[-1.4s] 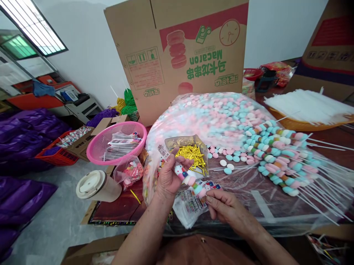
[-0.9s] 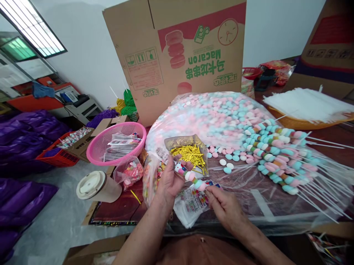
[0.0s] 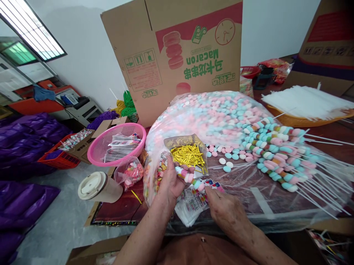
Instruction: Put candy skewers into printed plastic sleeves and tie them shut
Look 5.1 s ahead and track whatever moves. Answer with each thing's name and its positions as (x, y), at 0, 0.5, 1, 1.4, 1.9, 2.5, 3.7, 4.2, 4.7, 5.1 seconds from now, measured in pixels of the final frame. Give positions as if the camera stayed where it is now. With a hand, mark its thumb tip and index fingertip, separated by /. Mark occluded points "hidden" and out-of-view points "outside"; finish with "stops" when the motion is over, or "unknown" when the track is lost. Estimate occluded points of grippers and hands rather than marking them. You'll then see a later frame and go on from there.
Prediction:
pastel candy skewer: (193, 181) (194, 178) (194, 178) (191, 176) (190, 177) (189, 179) (188, 176) (191, 176) (189, 178) (190, 179)
printed plastic sleeve: (178, 169) (180, 168) (185, 168) (179, 164) (181, 170) (180, 173) (181, 168) (183, 170) (183, 173) (185, 174)
left hand: (169, 156)/(179, 165) (175, 152)/(186, 162) (186, 161)/(197, 170) (189, 158)/(192, 171) (174, 152)/(178, 158) (170, 155)/(175, 162) (185, 160)/(192, 171) (177, 154)/(186, 158) (174, 154)/(189, 161) (181, 156)/(193, 166)
right hand: (212, 193)/(204, 190) (214, 191)/(205, 187) (202, 186)/(198, 192) (204, 189)/(199, 194) (205, 189)/(206, 203) (216, 192)/(208, 189) (197, 187)/(203, 201) (204, 189)/(205, 201) (204, 192)/(212, 206) (202, 192)/(208, 207)

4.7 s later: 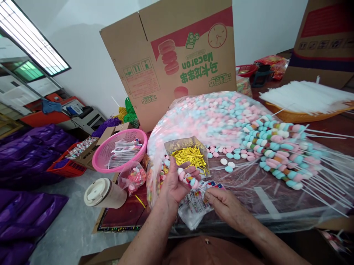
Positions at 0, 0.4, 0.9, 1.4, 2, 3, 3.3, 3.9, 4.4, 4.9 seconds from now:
pastel candy skewer: (190, 180) (191, 181) (190, 181) (189, 182) (185, 181) (188, 177) (190, 165) (185, 169) (186, 167) (183, 174)
printed plastic sleeve: (184, 175) (185, 176) (185, 177) (184, 178) (182, 179) (185, 174) (187, 162) (183, 165) (183, 163) (180, 171)
left hand: (174, 157)/(189, 164) (181, 159)/(193, 168) (171, 158)/(184, 165) (168, 158)/(184, 164) (167, 161)/(181, 168) (186, 165)/(194, 179) (194, 180)/(190, 176) (188, 182)/(188, 175) (189, 182)/(189, 185) (200, 201)/(207, 206)
right hand: (205, 193)/(214, 207) (204, 194)/(211, 208) (207, 194)/(212, 207) (207, 190)/(207, 195) (196, 185)/(199, 192) (201, 189)/(198, 192) (207, 184)/(208, 196) (197, 188)/(200, 201) (199, 190)/(199, 199) (199, 189)/(199, 197)

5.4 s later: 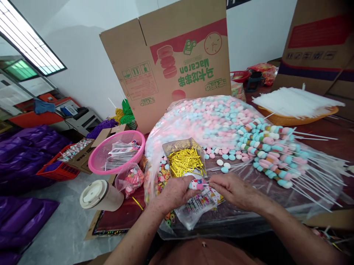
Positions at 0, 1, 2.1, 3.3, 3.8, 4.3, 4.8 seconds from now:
pastel candy skewer: (192, 185) (196, 212) (189, 207) (170, 196) (167, 204) (174, 200) (177, 199)
printed plastic sleeve: (191, 185) (196, 216) (188, 210) (170, 198) (167, 207) (174, 203) (177, 203)
gold twist tie: hidden hidden hidden hidden (190, 167) (176, 182) (178, 182)
left hand: (199, 190)/(195, 185) (197, 188)/(198, 199) (199, 187)/(202, 197) (177, 195)/(179, 197) (169, 186)/(168, 186) (177, 182)/(179, 183) (176, 182)/(179, 191)
right hand: (209, 186)/(213, 195) (199, 180)/(202, 189) (195, 186)/(196, 193) (193, 175)/(197, 184) (192, 171)/(192, 175) (177, 181)/(183, 186) (178, 182)/(182, 186)

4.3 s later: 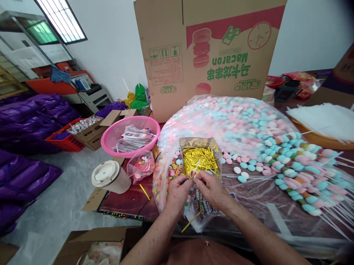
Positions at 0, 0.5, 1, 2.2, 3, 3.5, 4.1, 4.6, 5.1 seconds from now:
pastel candy skewer: (189, 199) (193, 199) (195, 207) (206, 191) (212, 195) (235, 186) hidden hidden hidden
printed plastic sleeve: (189, 202) (192, 202) (194, 212) (208, 188) (210, 194) (228, 183) hidden hidden hidden
gold twist tie: (194, 180) (195, 181) (198, 187) (199, 205) hidden hidden hidden hidden hidden
printed plastic sleeve: hidden hidden hidden hidden hidden hidden (214, 204) (212, 200) (223, 198)
left hand: (194, 180)/(195, 182) (194, 181)/(195, 191) (200, 188)/(195, 187) (184, 170)/(208, 181) (212, 207)/(209, 214) (213, 196)/(210, 188) (197, 198)/(195, 200) (198, 179)/(198, 174) (231, 200)/(228, 204)
right hand: (195, 180)/(201, 187) (195, 181)/(199, 185) (197, 186)/(206, 197) (203, 193)/(213, 205) (236, 194)/(246, 203) (251, 208)/(252, 216) (270, 213)/(264, 213) (235, 195)/(232, 196) (239, 199)/(235, 187)

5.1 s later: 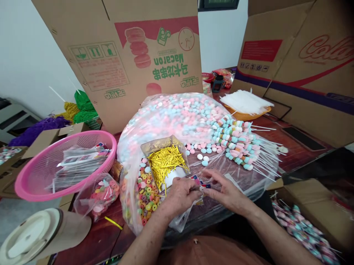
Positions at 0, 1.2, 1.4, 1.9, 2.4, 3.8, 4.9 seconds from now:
printed plastic sleeve: (192, 193) (199, 189) (197, 192) (193, 193) (177, 184) (172, 181) hidden
pastel candy skewer: hidden hidden hidden (241, 148) (210, 165) (187, 193) (176, 197)
left hand: (200, 190)/(198, 195) (193, 183)/(197, 180) (194, 180)/(198, 177) (190, 181)/(193, 179) (172, 193)/(176, 189) (174, 168)/(178, 171) unknown
right hand: (204, 187)/(199, 177) (254, 135)/(246, 133) (251, 136)/(245, 140) (257, 156)/(258, 160) (225, 176)/(221, 180) (198, 203)/(197, 213) (203, 208)/(199, 212)

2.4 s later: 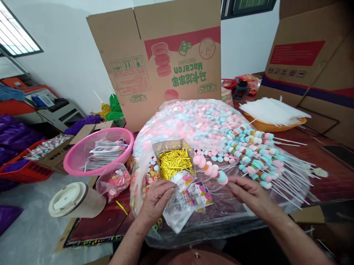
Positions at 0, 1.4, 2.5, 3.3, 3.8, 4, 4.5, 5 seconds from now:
printed plastic sleeve: (178, 184) (172, 178) hidden (171, 187) (172, 189) (172, 190) (174, 189) (175, 187)
pastel candy skewer: (213, 172) (186, 194) (177, 197) (179, 194) (179, 196) (179, 197) (179, 194) (179, 191)
left hand: (172, 191)/(177, 188) (176, 167)/(180, 171) unknown
right hand: (228, 186)/(224, 189) (196, 206)/(194, 216) (201, 213)/(197, 217) (197, 211)/(197, 223) (198, 215)/(198, 227) (197, 214)/(199, 227) (194, 210)/(201, 224) (194, 205)/(198, 218)

